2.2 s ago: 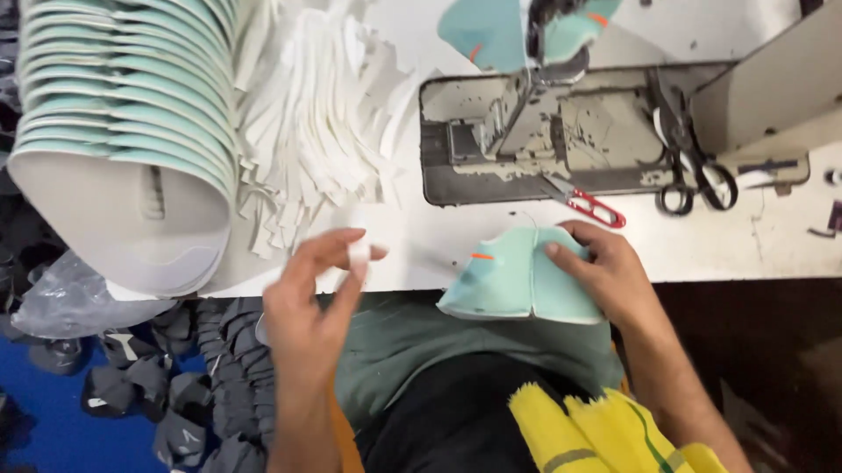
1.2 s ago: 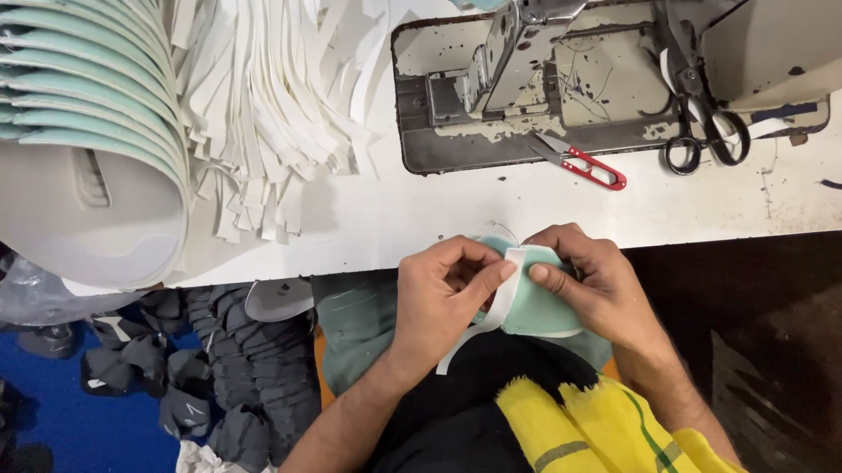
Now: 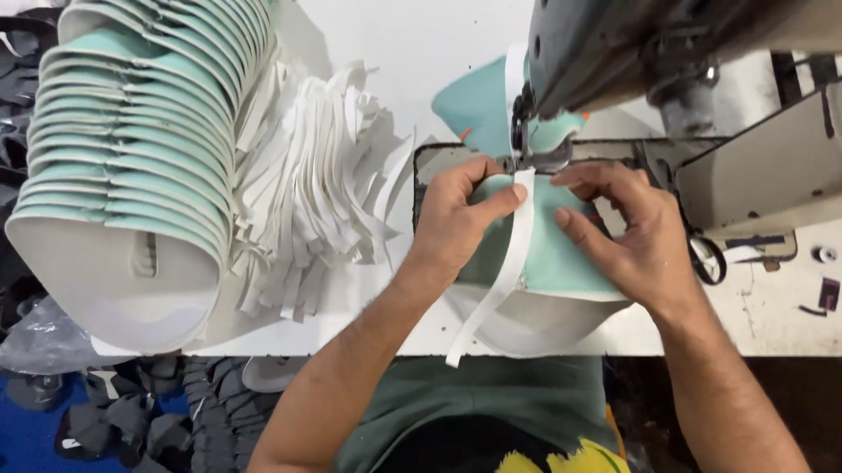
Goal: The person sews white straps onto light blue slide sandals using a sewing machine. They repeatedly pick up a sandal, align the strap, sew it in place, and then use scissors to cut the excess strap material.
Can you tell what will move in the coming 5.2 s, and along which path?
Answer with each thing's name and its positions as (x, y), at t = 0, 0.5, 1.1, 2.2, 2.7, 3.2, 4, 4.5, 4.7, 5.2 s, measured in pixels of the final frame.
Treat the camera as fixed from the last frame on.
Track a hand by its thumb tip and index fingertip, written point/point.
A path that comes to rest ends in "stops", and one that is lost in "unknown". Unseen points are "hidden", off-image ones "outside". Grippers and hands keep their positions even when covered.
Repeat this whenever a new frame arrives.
light blue shoe upper with white strap: (493, 105) (493, 105) (493, 105) (493, 105) (493, 105) (493, 105) (493, 105) (493, 105) (445, 107) (388, 116)
light blue shoe upper: (542, 256) (542, 242) (538, 231) (531, 211) (550, 214) (560, 193) (564, 182) (560, 177) stops
white strap: (507, 276) (496, 263) (521, 248) (507, 246) (553, 214) (558, 156) (574, 134) (560, 131) stops
red thread snips: (570, 285) (570, 285) (570, 285) (570, 285) (570, 285) (570, 285) (555, 276) (531, 294) (482, 268) (450, 227)
left hand: (520, 192)/(501, 202) (508, 172)/(512, 173) (517, 183)/(511, 165) (512, 178)/(486, 126) (507, 178)/(500, 148) (523, 205)/(519, 169) (528, 197)/(513, 162) (459, 186)/(435, 158) (432, 106)/(389, 76) (382, 181)/(371, 150)
right hand: (556, 221)/(562, 185) (548, 200)/(549, 173) (561, 185)/(550, 167) (574, 164)/(577, 128) (596, 203)/(604, 138) (561, 163)/(570, 104) (556, 292)/(565, 262) (546, 284)/(528, 289) (492, 256)/(474, 265) (478, 191)/(458, 212)

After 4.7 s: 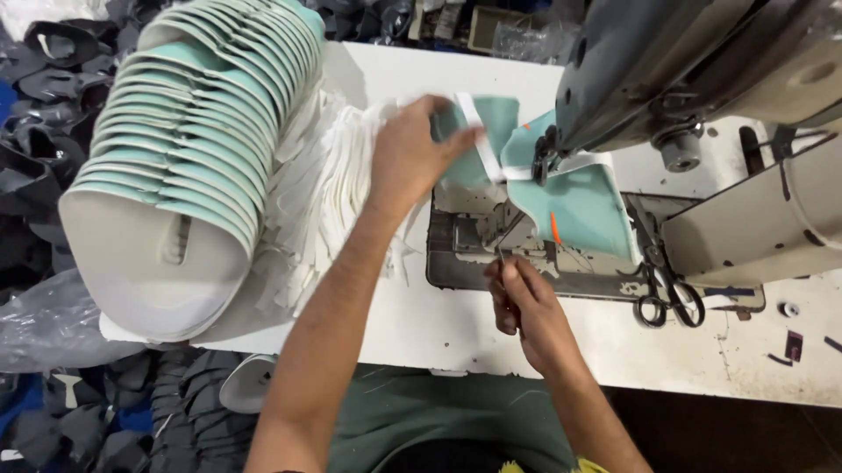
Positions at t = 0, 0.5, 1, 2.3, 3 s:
light blue shoe upper with white strap: (471, 138) (420, 140) (421, 138) (397, 31) (397, 31)
red thread snips: (507, 269) (496, 223) (498, 211) (758, 311) (753, 325)
left hand: (476, 130)/(440, 104) (423, 189)/(414, 163) (412, 192)/(401, 164) (486, 325)/(485, 308) (217, 239)/(204, 234)
right hand: (509, 265)/(490, 275) (506, 205)/(486, 222) (507, 202)/(495, 229) (749, 326)/(773, 309) (500, 330)/(497, 317)

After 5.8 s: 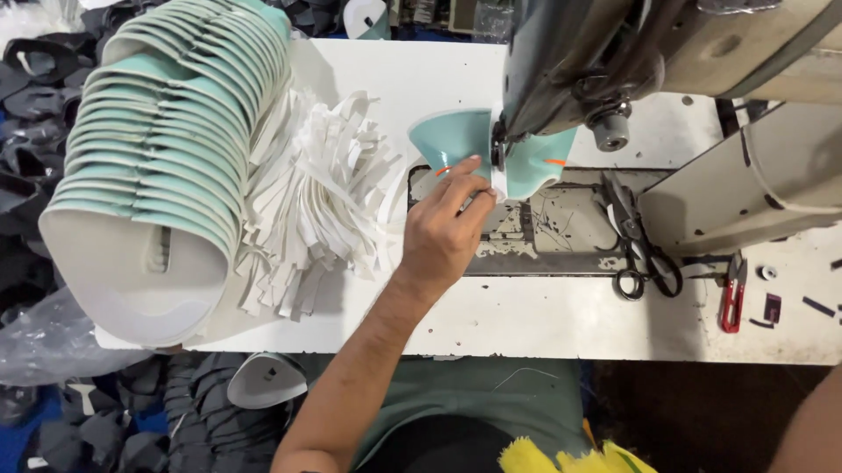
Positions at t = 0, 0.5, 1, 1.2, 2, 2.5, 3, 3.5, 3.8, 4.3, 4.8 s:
light blue shoe upper: (489, 151) (483, 132) (475, 142) stops
light blue shoe upper: (135, 269) (135, 269) (135, 269) (135, 269) (143, 346) (529, 385) (522, 365) (524, 382) (520, 386) (514, 395) (524, 281)
white strap: (499, 138) (495, 117) stops
white strap: hidden hidden hidden hidden hidden hidden (494, 377) (503, 377) (496, 377) (498, 395) (507, 261)
left hand: (484, 196)/(487, 198) (485, 178)/(479, 183) (431, 207)/(425, 198) (220, 263)/(147, 271) (111, 414)/(70, 415) (419, 263)/(408, 245) (491, 356)/(487, 346) (506, 352)/(500, 350) (504, 352)/(494, 352) (506, 361)/(490, 357) (505, 217)/(498, 220)

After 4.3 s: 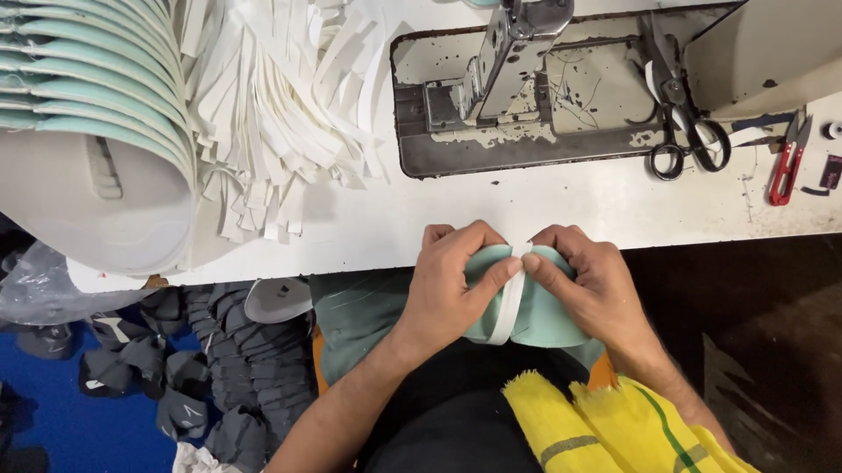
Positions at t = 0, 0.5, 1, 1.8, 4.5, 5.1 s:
light blue shoe upper: (529, 298) (545, 164) (541, 147) (533, 111) (585, 56) (569, 52)
white strap: (510, 300) (520, 141) (510, 137) (516, 127) outside outside
large black scissors: (678, 105) (678, 105) (678, 105) (678, 105) (678, 105) (709, 109)
left hand: (521, 263)/(501, 259) (523, 73)/(513, 82) (513, 41)/(517, 36) (527, 55)/(487, 11) (561, 62)/(547, 45) outside
right hand: (525, 261)/(530, 259) (574, 115)/(584, 63) (568, 84)/(570, 54) (573, 44)/(575, 7) outside (688, 172)/(732, 139)

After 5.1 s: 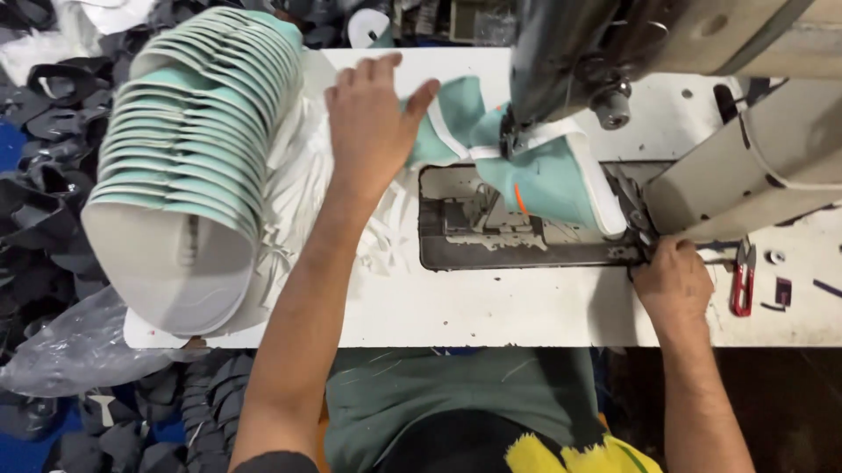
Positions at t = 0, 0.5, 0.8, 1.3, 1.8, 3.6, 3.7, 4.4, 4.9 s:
light blue shoe upper: (441, 121) (386, 150) (393, 146) (385, 150) (370, 43) (466, 60) stops
light blue shoe upper: (171, 263) (171, 263) (171, 263) (171, 263) (171, 263) (171, 263) (171, 263) (171, 330) (519, 357)
white strap: (441, 129) (384, 187) (419, 187) (413, 184) hidden hidden hidden hidden hidden
large black scissors: (638, 221) (652, 261) (512, 354) (472, 238) (461, 252) (469, 255) stops
left hand: (431, 95)/(395, 63) (397, 190)/(386, 174) (392, 186)/(384, 168) (386, 187)/(376, 171) (433, 134)/(458, 81) (343, 207)/(320, 192) (227, 238)/(155, 243) (168, 384)/(134, 364) (382, 250)/(387, 235)
right hand: (639, 269)/(666, 245) (663, 286)/(660, 283) (527, 382)/(524, 397) (456, 271)/(467, 284) (473, 278)/(479, 244) (724, 251)/(720, 229) (628, 272)/(627, 263) (416, 345)/(405, 334) (573, 311)/(567, 307)

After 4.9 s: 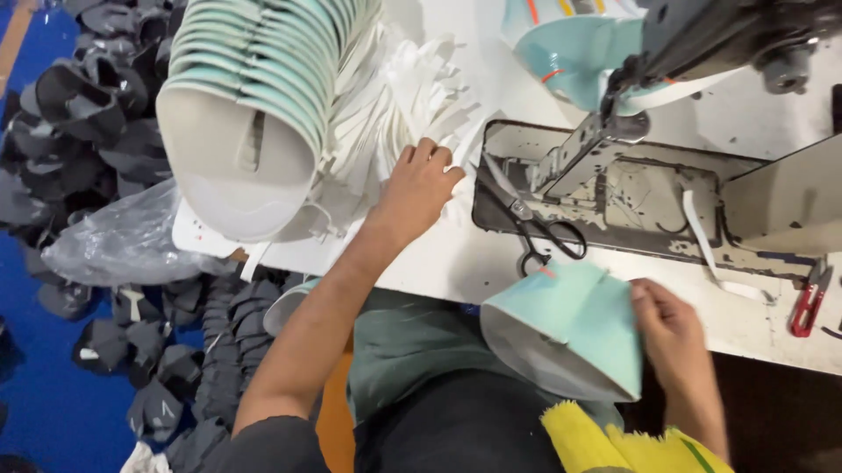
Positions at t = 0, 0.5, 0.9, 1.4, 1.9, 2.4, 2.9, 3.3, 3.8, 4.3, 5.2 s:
light blue shoe upper: (566, 328) (571, 311) (606, 310) (595, 319) (587, 322) (631, 252) (641, 197) (643, 189) (640, 179) (631, 173) (636, 177)
white strap: hidden (462, 252) (571, 313) (562, 323) (559, 327) (599, 254) (600, 196) (602, 189) (603, 182) (606, 165) (618, 170)
left hand: (448, 193)/(456, 178) (504, 239)/(504, 233) (573, 294)/(566, 291) (569, 298)/(561, 299) (574, 291)/(551, 277) (608, 220)/(586, 216) (618, 136)/(614, 143) (622, 132)/(613, 132) (619, 142)/(613, 119) (620, 133)/(617, 98) (612, 123)/(607, 100)
right hand: (636, 292)/(627, 287) (591, 284)/(590, 274) (596, 291)/(582, 289) (581, 301)/(569, 301) (572, 311)/(571, 309) (636, 253)/(661, 206) (653, 178)/(663, 124) (655, 167)/(659, 117) (656, 155)/(652, 125) (651, 137)/(663, 109) (658, 118)/(650, 93)

